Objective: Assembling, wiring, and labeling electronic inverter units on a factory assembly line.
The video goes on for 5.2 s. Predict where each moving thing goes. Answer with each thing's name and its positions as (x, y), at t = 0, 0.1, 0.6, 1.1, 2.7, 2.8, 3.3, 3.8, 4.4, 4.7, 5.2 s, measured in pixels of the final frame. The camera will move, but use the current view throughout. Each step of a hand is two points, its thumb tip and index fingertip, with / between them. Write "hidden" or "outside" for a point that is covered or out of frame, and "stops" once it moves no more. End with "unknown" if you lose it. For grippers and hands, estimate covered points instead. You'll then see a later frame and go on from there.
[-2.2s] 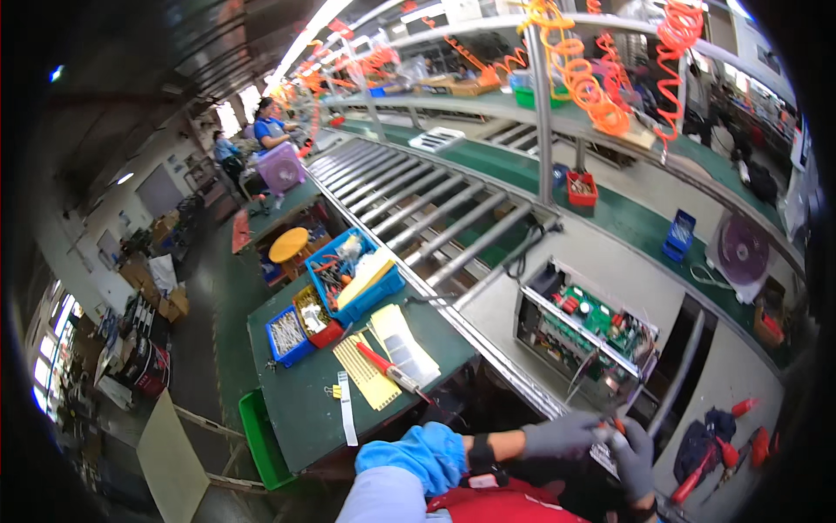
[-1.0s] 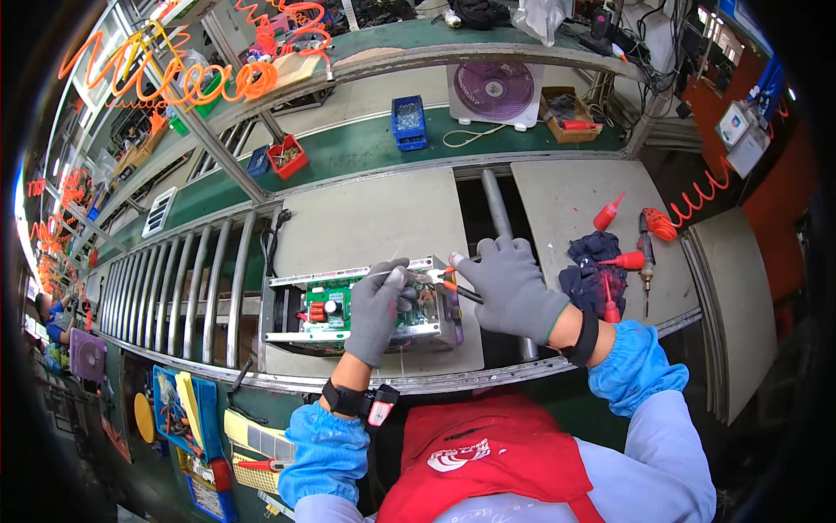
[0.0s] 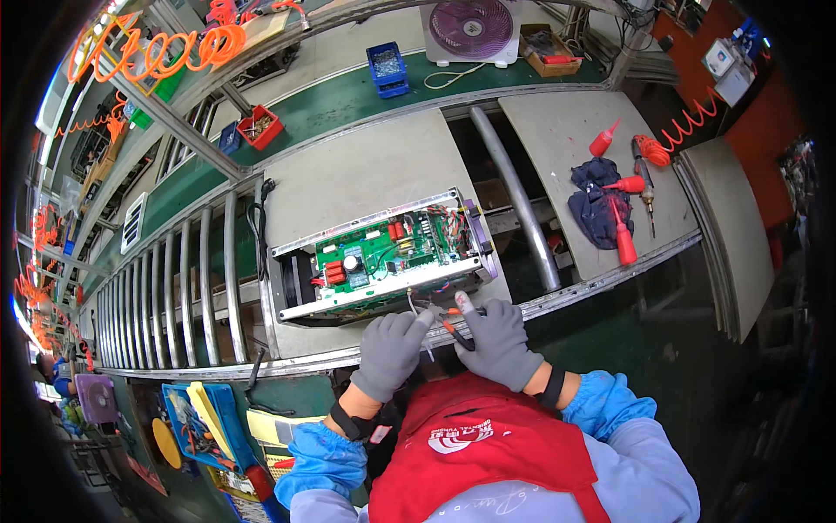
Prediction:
open metal inverter unit with power cord: (381, 261) (381, 261) (381, 261) (381, 261) (381, 261) (381, 261) (381, 261) (400, 299) (417, 263) (419, 244) (420, 245)
orange and black wire cutters: (448, 320) (445, 319) (464, 315) (464, 314) (537, 308) (540, 309) (552, 255) (506, 275) (519, 301) (511, 275) (500, 258)
black pliers: (255, 369) (255, 369) (255, 369) (255, 369) (258, 351) (260, 349) (250, 421) (261, 408) stops
left hand: (411, 337)/(428, 313) (411, 336)/(429, 311) (406, 333)/(410, 317) (436, 325)/(440, 331) (251, 341)/(235, 334) (257, 349)/(238, 341) (258, 369)/(247, 364) (301, 325)/(295, 332) (387, 387)/(376, 385) (401, 316)/(395, 319) (475, 240)/(471, 236)
right hand: (463, 345)/(463, 296) (455, 345)/(458, 294) (478, 342)/(472, 299) (482, 344)/(478, 305) (546, 330)/(539, 319) (546, 331)/(540, 322) (550, 266)/(546, 279) (511, 288)/(504, 254) (534, 328)/(531, 287) (523, 305)/(527, 264) (513, 287)/(510, 253)

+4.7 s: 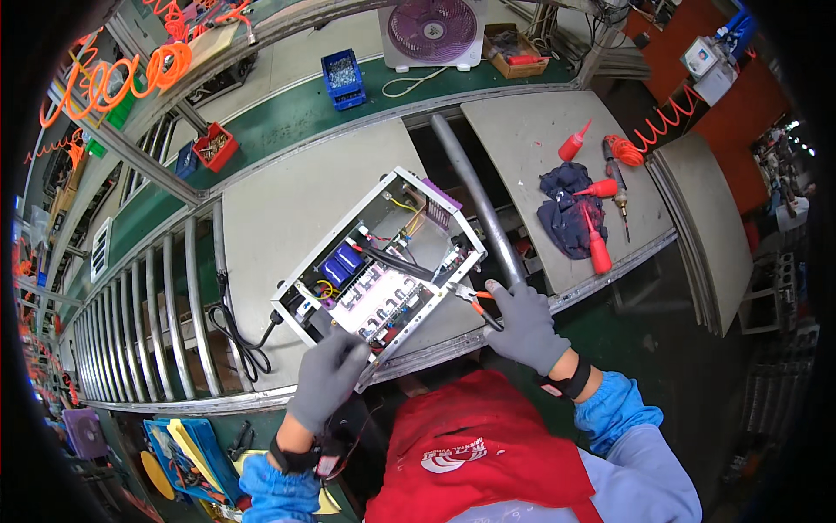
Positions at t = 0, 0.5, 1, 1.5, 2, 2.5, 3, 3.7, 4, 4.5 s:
open metal inverter unit with power cord: (379, 272) (379, 274) (379, 274) (379, 274) (379, 274) (379, 274) (378, 271) (396, 262) (390, 261) (381, 263)
orange and black wire cutters: (478, 301) (465, 284) (410, 289) (312, 285) (390, 315) (601, 283) (621, 221) (598, 216) (586, 214) (548, 208)
left hand: (365, 353)/(360, 355) (438, 265)/(434, 260) (304, 322)/(299, 311) (296, 282)/(303, 277) (190, 356)/(180, 340) (261, 341)/(254, 329) (281, 324)/(272, 309) (308, 312)/(303, 307) (315, 305)/(310, 303) (279, 342)/(270, 340)
right hand: (493, 328)/(494, 285) (482, 310)/(477, 274) (437, 317)/(419, 275) (352, 309)/(340, 270) (406, 333)/(391, 298) (588, 295)/(592, 290) (610, 226)/(619, 216) (336, 295)/(331, 285) (331, 295)/(324, 286) (356, 230)/(349, 211)

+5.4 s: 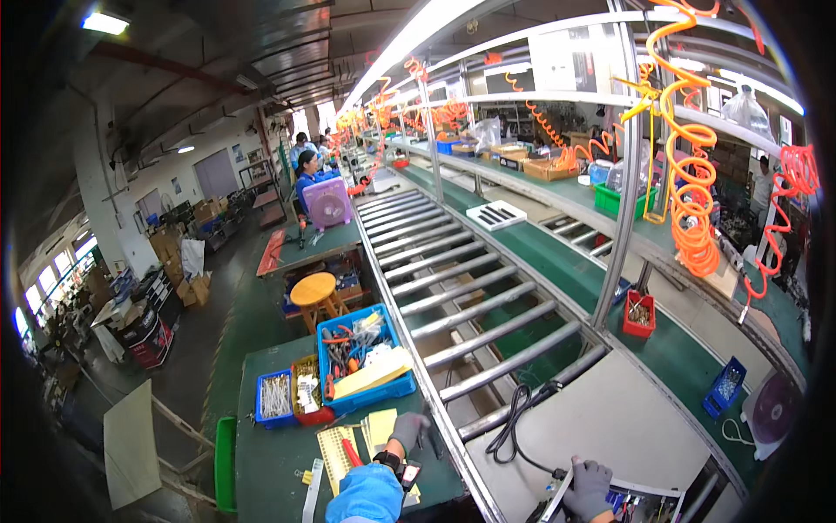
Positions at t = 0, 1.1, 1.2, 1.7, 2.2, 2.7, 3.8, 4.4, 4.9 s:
open metal inverter unit with power cord: (620, 507) outside outside outside outside outside outside outside outside
black pliers: (426, 439) (553, 486) (550, 491) (559, 490) (561, 490) hidden (553, 494) stops
left hand: (450, 422)/(451, 418) (548, 493)/(561, 466) (536, 502)/(543, 487) (548, 513)/(534, 516) (554, 511)/(544, 511) outside/(615, 504) (543, 510)/(543, 510) (557, 503)/(549, 500) (552, 505)/(549, 499)
right hand: (598, 501)/(610, 480) (568, 501)/(580, 474) (568, 501)/(577, 479) (570, 503)/(580, 482) (574, 502)/(582, 487) (595, 519)/(603, 512) (572, 499)/(579, 481) stops

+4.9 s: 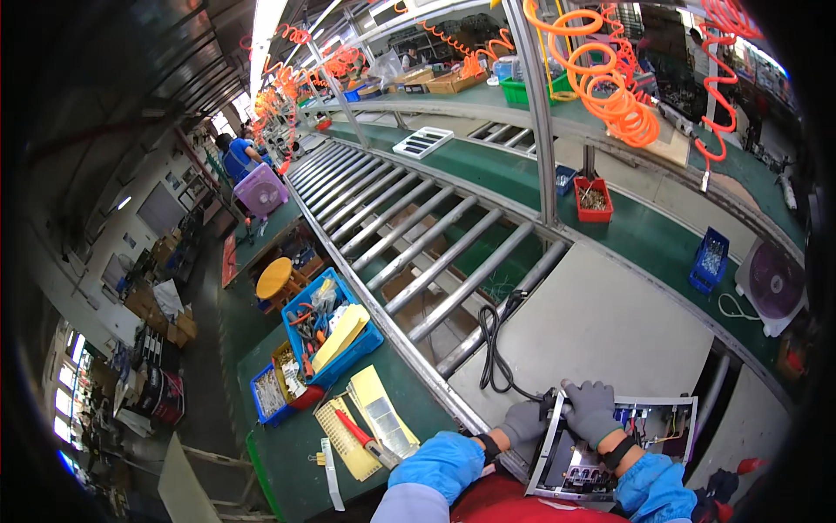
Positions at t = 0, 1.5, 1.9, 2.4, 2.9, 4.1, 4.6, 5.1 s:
open metal inverter unit with power cord: (617, 445) (600, 457) (596, 453) (597, 450) (575, 423) (581, 437) stops
black pliers: (546, 405) (530, 414) (533, 402) hidden hidden (395, 380) stops
red squeeze glue bottle: outside outside outside outside outside (682, 444) (680, 446) (657, 444)
left hand: (547, 417)/(542, 411) (532, 426)/(536, 426) (537, 417)/(526, 410) (444, 368)/(445, 365) (467, 362)/(467, 357) (547, 422)/(539, 393) (543, 422)/(537, 394) (539, 421)/(535, 393)
right hand: (566, 407)/(565, 383) (562, 407)/(563, 382) (562, 406)/(562, 380) (581, 412)/(583, 389) outside (682, 455)/(705, 440) (682, 454)/(702, 439) (663, 454)/(683, 440)

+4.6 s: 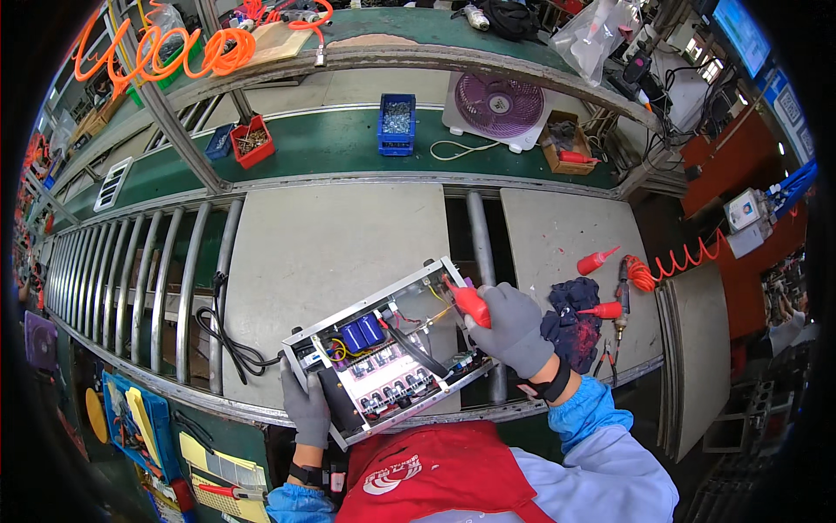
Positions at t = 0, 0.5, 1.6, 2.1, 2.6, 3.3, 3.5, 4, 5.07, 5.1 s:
red squeeze glue bottle: (470, 305) (437, 322) (426, 324) (422, 323) (421, 319) (497, 320) (518, 353) (515, 369) (521, 370) (523, 370)
left hand: (309, 378)/(284, 357) (307, 379)/(282, 358) (309, 379)/(281, 358) (308, 378)/(280, 357) (307, 378)/(280, 358) (308, 378)/(281, 356) (306, 377)/(282, 354) (303, 377)/(279, 355) (340, 395)/(325, 374) (357, 403)/(350, 383)
right hand: (472, 316)/(482, 291) (441, 334)/(451, 309) (430, 335)/(439, 308) (428, 334)/(437, 308) (426, 328)/(437, 304) (504, 331)/(515, 304) (521, 364)/(532, 336) (522, 378)/(532, 352) (528, 380)/(540, 353) (529, 380)/(542, 353)

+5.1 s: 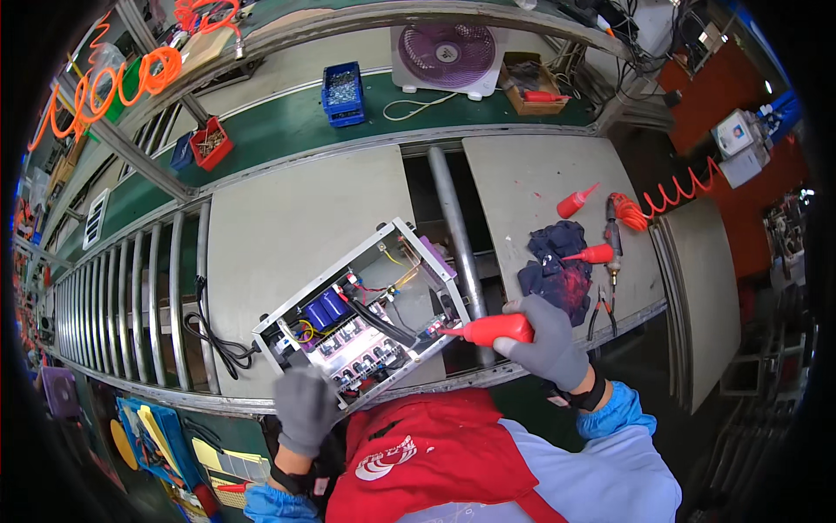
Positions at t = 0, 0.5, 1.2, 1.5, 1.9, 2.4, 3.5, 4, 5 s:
open metal inverter unit with power cord: (361, 320) (368, 312) (342, 294) (340, 298) (345, 298) stops
red squeeze glue bottle: (496, 331) (556, 308) (463, 278) (457, 276) (461, 274) (456, 280) (469, 279) (472, 281) (476, 292)
left hand: (331, 384)/(319, 365) (314, 381)/(320, 371) (261, 308)/(262, 294) (263, 315)/(266, 301) (266, 316)/(268, 301) (266, 319)/(267, 305) (265, 321)/(268, 306) stops
right hand: (501, 342)/(511, 311) (590, 312)/(565, 289) (465, 298)/(486, 265) (457, 295)/(481, 262) (463, 291)/(486, 260) (456, 295)/(476, 263) (468, 294)/(488, 264) (470, 297)/(490, 265) (474, 308)/(491, 276)

